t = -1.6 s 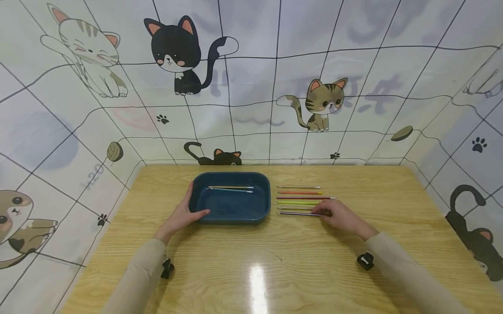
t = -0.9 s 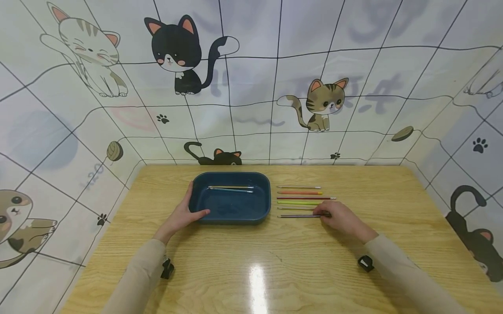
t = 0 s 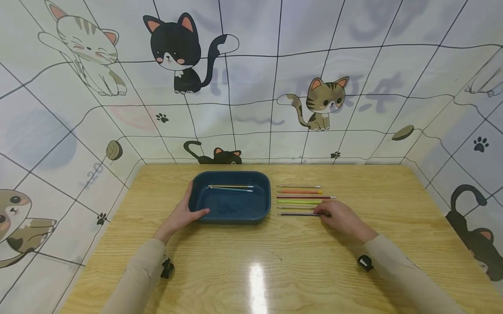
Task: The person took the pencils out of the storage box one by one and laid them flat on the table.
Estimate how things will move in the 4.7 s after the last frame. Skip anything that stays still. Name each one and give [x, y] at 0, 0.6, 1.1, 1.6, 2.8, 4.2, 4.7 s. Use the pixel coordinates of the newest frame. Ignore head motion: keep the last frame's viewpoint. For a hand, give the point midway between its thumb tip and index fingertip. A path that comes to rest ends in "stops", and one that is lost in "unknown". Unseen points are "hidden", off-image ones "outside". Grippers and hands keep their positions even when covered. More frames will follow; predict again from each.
right hand: [321, 216] [317, 212] [303, 203] [286, 192] [250, 185] [237, 193] [238, 198]

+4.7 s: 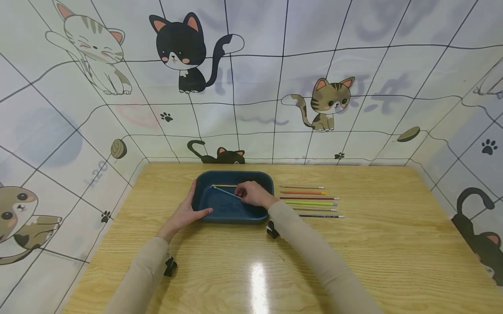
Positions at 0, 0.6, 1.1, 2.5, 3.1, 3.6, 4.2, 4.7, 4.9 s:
light blue pencil: [233, 194] [233, 196] [229, 188] [269, 190] [290, 199] [307, 206] [312, 216] [313, 220] [313, 221]
right hand: [241, 198] [239, 197] [239, 192] [282, 196] [301, 204] [317, 208] [327, 219] stops

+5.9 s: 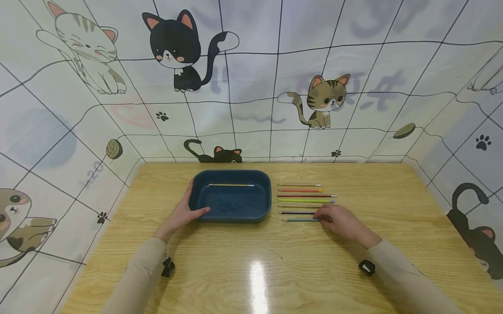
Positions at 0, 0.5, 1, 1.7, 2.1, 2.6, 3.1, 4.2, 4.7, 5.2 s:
yellow pencil: [231, 185] [231, 185] [231, 185] [231, 185] [231, 185] [231, 185] [231, 185] [231, 188] [228, 194] [227, 195]
right hand: [320, 221] [320, 218] [311, 213] [291, 205] [281, 195] [265, 185] [248, 187] [236, 192] stops

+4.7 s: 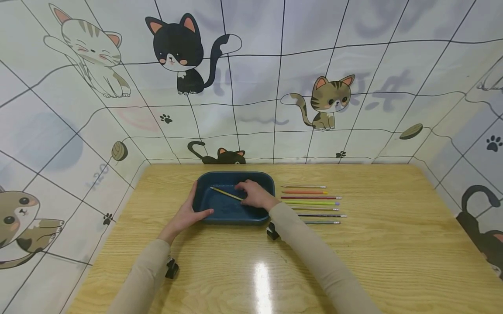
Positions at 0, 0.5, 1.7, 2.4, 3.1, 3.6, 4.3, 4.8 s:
yellow pencil: [232, 195] [230, 197] [229, 188] [242, 186] [268, 197] [285, 203] [301, 216] [314, 222]
right hand: [240, 196] [239, 196] [239, 194] [255, 194] [282, 204] [300, 210] [317, 218] [326, 223]

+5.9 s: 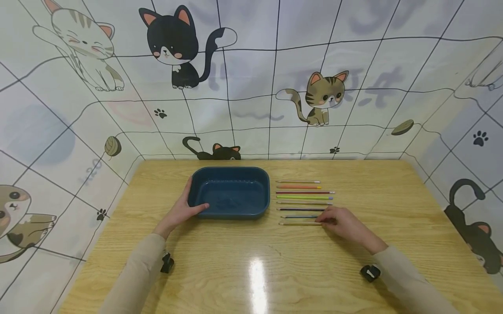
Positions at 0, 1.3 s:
right hand: [323, 224] [337, 208]

